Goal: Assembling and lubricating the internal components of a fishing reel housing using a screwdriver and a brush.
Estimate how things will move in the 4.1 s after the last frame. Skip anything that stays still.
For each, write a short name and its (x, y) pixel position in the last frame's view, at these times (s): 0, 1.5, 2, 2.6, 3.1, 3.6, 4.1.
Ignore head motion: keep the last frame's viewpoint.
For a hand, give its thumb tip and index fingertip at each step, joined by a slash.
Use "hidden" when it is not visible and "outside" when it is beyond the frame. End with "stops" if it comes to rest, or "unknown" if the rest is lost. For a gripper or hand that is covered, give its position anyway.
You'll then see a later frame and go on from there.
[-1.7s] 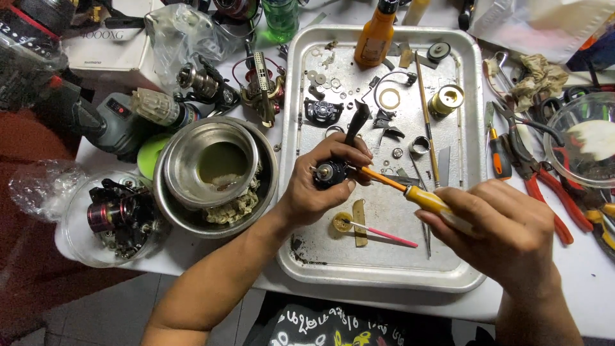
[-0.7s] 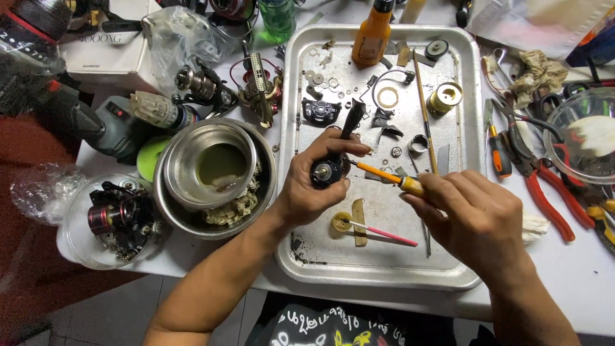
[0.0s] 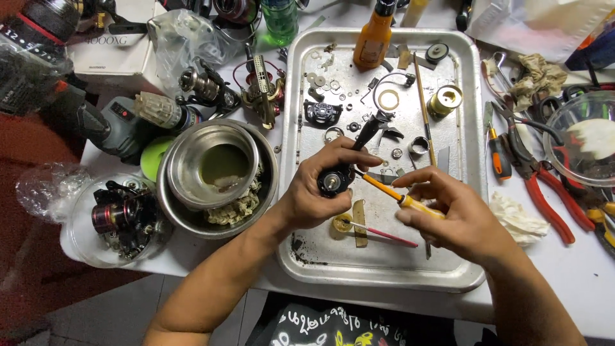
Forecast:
black fishing reel housing: (336, 179) (328, 170) (327, 159) (335, 160) (339, 166) (359, 191) (354, 194)
yellow and orange screwdriver: (407, 202) (470, 178) (532, 153) (525, 155) (522, 156) (504, 172) (496, 177)
tiny dark screw: hidden (432, 132) (474, 139) (468, 177) (466, 179) (405, 193) (394, 201)
left hand: (347, 195)/(375, 162) (350, 183)/(359, 140) (349, 174)/(359, 133) (356, 173)/(357, 156) (361, 177)/(358, 167) (390, 210)/(395, 185) (386, 205)/(390, 199)
right hand: (398, 216)/(395, 190) (466, 200)/(459, 167) (533, 163)/(551, 143) (536, 150)/(555, 116) (537, 146)/(551, 116) (556, 165)/(571, 138) (547, 172)/(561, 140)

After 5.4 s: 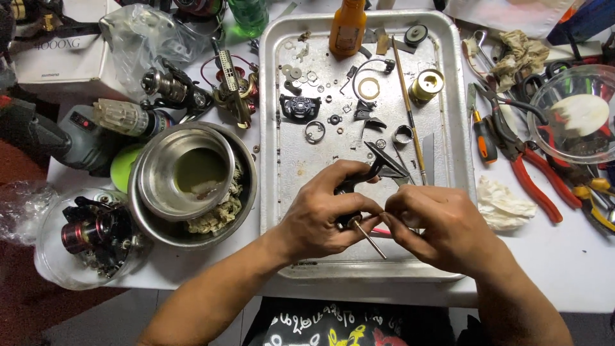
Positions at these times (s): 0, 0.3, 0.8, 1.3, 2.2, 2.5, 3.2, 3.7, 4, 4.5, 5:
black fishing reel housing: (347, 207) (347, 211) (352, 219) (348, 219) (340, 209) (333, 204) (328, 202) (343, 197) (343, 196) (351, 190) (351, 181)
yellow and orange screwdriver: (415, 223) (422, 224) hidden hidden (438, 227) (438, 187) (443, 183) hidden hidden hidden hidden
left hand: (377, 216)/(379, 212) (379, 225)/(384, 221) (377, 236)/(384, 230) (379, 233)/(386, 229) (370, 227)/(379, 226) (336, 219)/(352, 230) (330, 210)/(344, 221) (369, 208)/(376, 205) (374, 209)/(380, 205) (369, 170)/(361, 180) (364, 148)/(349, 141)
right hand: (386, 217)/(387, 216) (391, 223)/(391, 223) (391, 238)/(394, 232) (392, 230)/(396, 237) (406, 216)/(395, 212) (427, 194)/(419, 168) (423, 171)/(425, 162) (381, 216)/(379, 200) (387, 206)/(380, 208) (426, 187)/(434, 179) (427, 191)/(434, 183)

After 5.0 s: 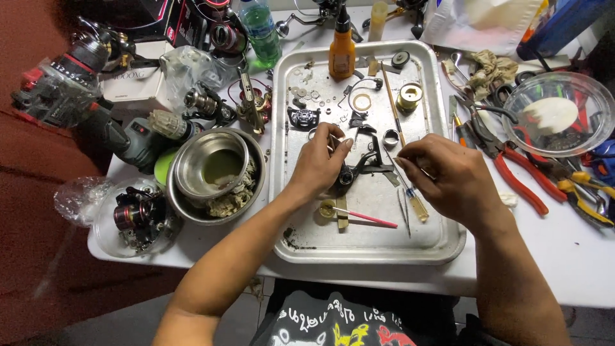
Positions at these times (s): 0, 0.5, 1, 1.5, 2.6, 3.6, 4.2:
yellow and orange screwdriver: hidden hidden (393, 166) (356, 164) (423, 177) (412, 180) (412, 180)
tiny dark screw: hidden hidden (364, 165) (328, 167) hidden hidden hidden
crumpled white tissue: (507, 200) (507, 200) (507, 200) (507, 200) (507, 200) (480, 203) (462, 191)
left hand: (352, 141)/(342, 138) (350, 163)/(334, 138) (360, 164)/(361, 158) (318, 165)/(323, 161) (214, 159)/(216, 161) (207, 164)/(209, 162) (208, 160)/(213, 158)
right hand: (397, 165)/(402, 158) (392, 166)/(396, 160) (375, 168)/(372, 166) (339, 164)/(339, 163) (415, 167)/(417, 149) (489, 200)/(505, 207) (407, 150)/(419, 145)

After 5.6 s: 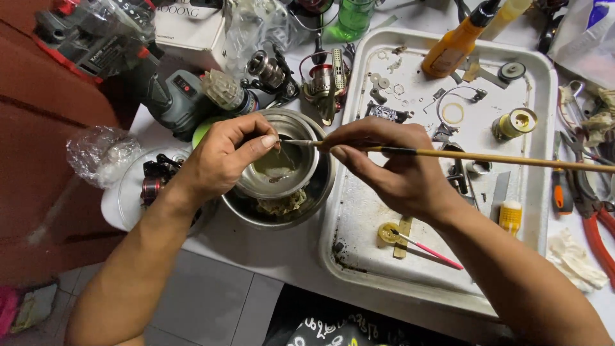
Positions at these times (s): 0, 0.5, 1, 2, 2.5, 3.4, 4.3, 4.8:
long wooden paintbrush: (452, 155) (440, 155) (442, 159) (436, 181) (434, 160) (432, 152) (429, 151) (431, 131)
right hand: (336, 150)/(324, 141) (324, 149)/(313, 141) (321, 149)/(311, 142) (312, 155)/(310, 147) (320, 147)/(312, 143) (321, 149)/(315, 143) (321, 148)/(312, 141) (325, 131)/(321, 129)

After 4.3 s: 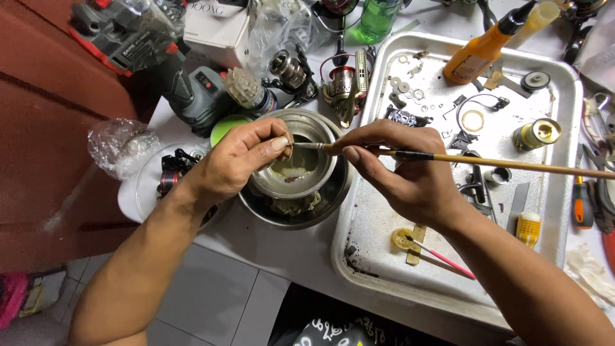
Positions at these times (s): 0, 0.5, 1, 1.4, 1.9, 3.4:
long wooden paintbrush: (455, 159) (458, 139) (462, 135) (460, 140) (458, 144) (485, 175)
tiny dark screw: (291, 144) (294, 141) (295, 141) (294, 143) (293, 147) (316, 141)
left hand: (284, 141)/(287, 157) (286, 140)/(289, 156) (288, 140)/(291, 156) (288, 139)/(292, 153) (287, 142)/(289, 156) (313, 139)/(314, 145)
right hand: (346, 151)/(336, 144) (350, 134)/(345, 132) (355, 132)/(347, 131) (353, 139)/(346, 135) (349, 140)/(341, 141) (371, 157)/(361, 146)

